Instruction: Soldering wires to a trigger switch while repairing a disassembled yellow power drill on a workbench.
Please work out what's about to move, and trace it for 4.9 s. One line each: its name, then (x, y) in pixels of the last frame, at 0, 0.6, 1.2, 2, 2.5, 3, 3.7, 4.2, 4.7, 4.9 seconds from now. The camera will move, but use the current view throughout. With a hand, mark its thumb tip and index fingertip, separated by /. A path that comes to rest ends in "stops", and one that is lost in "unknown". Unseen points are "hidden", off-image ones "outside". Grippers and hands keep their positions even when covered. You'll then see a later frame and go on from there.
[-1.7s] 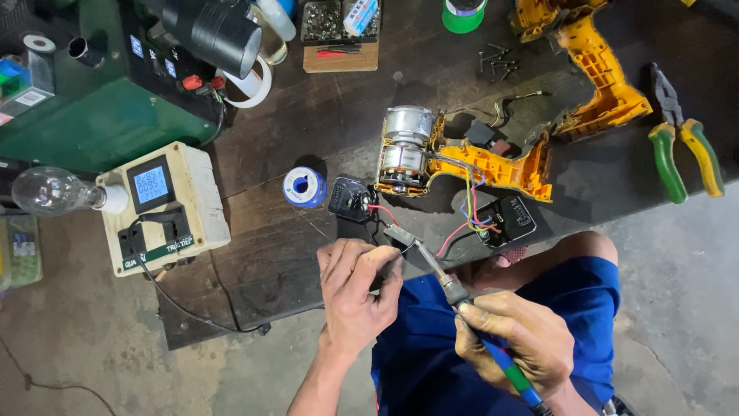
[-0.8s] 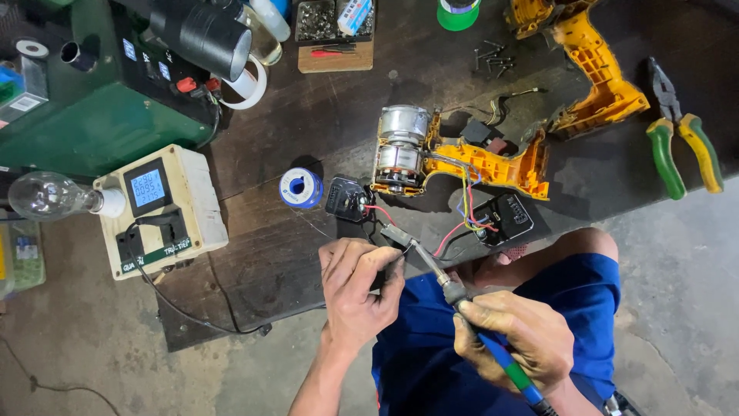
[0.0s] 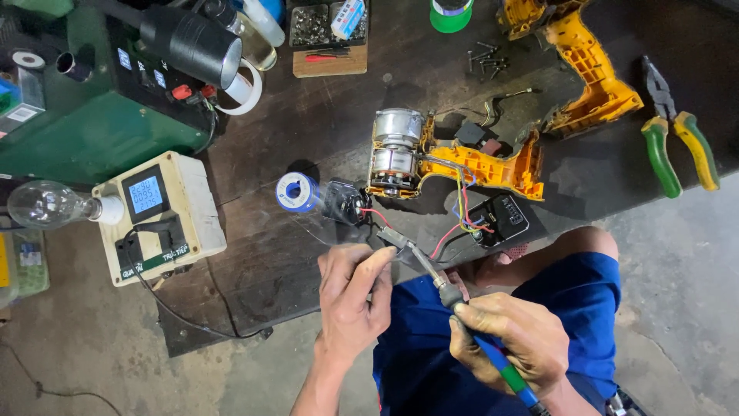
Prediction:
soldering iron with blue and green handle: (472, 326) (473, 326) (472, 327) (470, 327) (472, 326) (471, 327) (469, 329) (509, 337) (541, 326) (543, 325)
left hand: (380, 261)/(392, 254) (382, 267)/(382, 269) (383, 269)/(380, 276) (393, 261)/(392, 267) (409, 266)/(386, 226) (419, 263)/(387, 221) (427, 258)/(393, 227) (420, 266)/(393, 228) stops
right hand: (452, 310)/(457, 311) (454, 310)/(459, 313) (453, 309)/(461, 313) (451, 309)/(456, 313) (453, 311)/(460, 314) (451, 312)/(457, 315) (451, 317)/(459, 320) (490, 321)/(508, 324) (528, 330)/(545, 322) (528, 326)/(553, 320)

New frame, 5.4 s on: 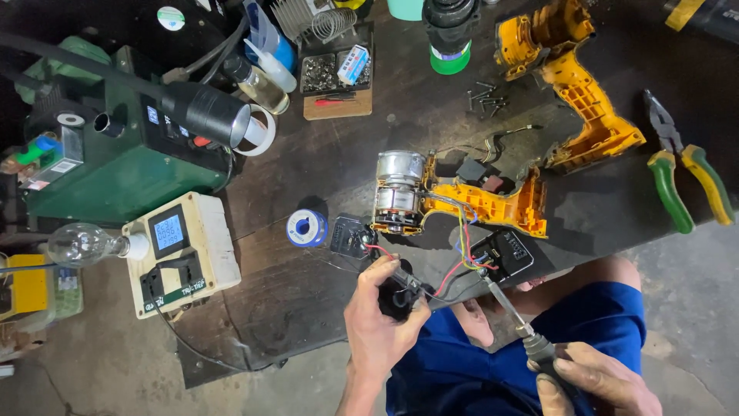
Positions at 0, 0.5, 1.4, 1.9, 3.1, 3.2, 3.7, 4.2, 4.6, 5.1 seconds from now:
soldering iron with blue and green handle: (550, 367) (552, 368) (544, 368) (545, 369) (540, 387) (535, 385) (551, 392) (558, 393) (496, 340) (483, 314)
black and gray trigger switch: (404, 280) (405, 280) (405, 280) (405, 280) (401, 275) (401, 275) (409, 263) (398, 288) (418, 309) (415, 308)
left hand: (418, 303)/(395, 266) (421, 303)/(394, 265) (422, 300)/(395, 266) (422, 297)/(393, 263) (338, 331)/(325, 299) (359, 314)/(354, 286) (400, 268)/(405, 249) (389, 281)/(392, 276) (399, 294)/(415, 292) (415, 324)/(414, 291)
right hand: (536, 370)/(554, 363) (539, 367)/(560, 366) (530, 369)/(549, 364) (534, 370)/(552, 368) (527, 395)/(530, 389) (523, 395)/(522, 384) (544, 402)/(547, 380) (539, 411)/(541, 399) (457, 325)/(479, 344) (452, 307)/(461, 304)

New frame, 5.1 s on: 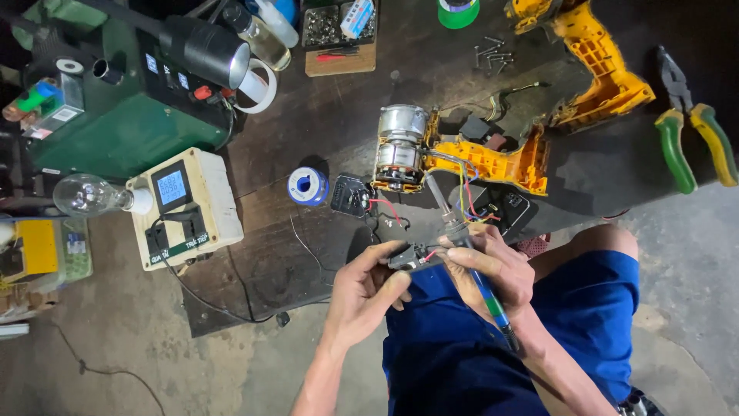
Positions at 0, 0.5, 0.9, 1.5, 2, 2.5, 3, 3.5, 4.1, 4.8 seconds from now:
soldering iron with blue and green handle: (471, 262) (469, 260) (466, 256) (439, 280) (424, 270) (427, 272) (423, 275) (426, 274) (428, 278) (502, 322)
black and gray trigger switch: (406, 258) (406, 257) (404, 263) (400, 279) (394, 281) (395, 283) (392, 283) (392, 283) (392, 284) (397, 271)
left hand: (407, 276)/(407, 246) (413, 273)/(405, 248) (413, 277)/(405, 253) (415, 296)/(404, 269) (417, 301)/(403, 268) (416, 300)/(401, 270) (414, 299)/(399, 270) (414, 298)/(398, 271) (414, 298)/(400, 271) (405, 282)/(402, 265)
right hand: (442, 257)/(450, 252) (441, 258)/(451, 247) (436, 251)/(453, 256) (408, 286)/(409, 272) (397, 273)/(399, 254) (401, 285)/(400, 255) (397, 283)/(397, 260) (401, 274)/(403, 259) (402, 278)/(402, 262) (476, 331)/(482, 309)

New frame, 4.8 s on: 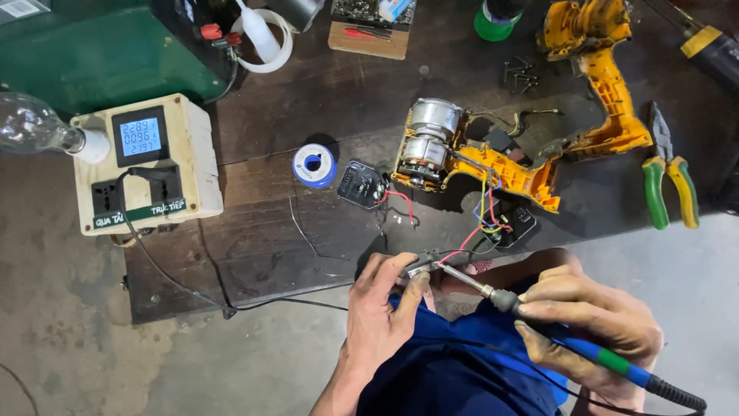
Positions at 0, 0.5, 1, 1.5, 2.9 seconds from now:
soldering iron with blue and green handle: (543, 325) (544, 331) (540, 332) (544, 342) (535, 349)
right hand: (512, 332)/(523, 310) (511, 333)/(517, 316) (505, 346)/(507, 319) (512, 360)/(513, 329) (506, 360)/(504, 335)

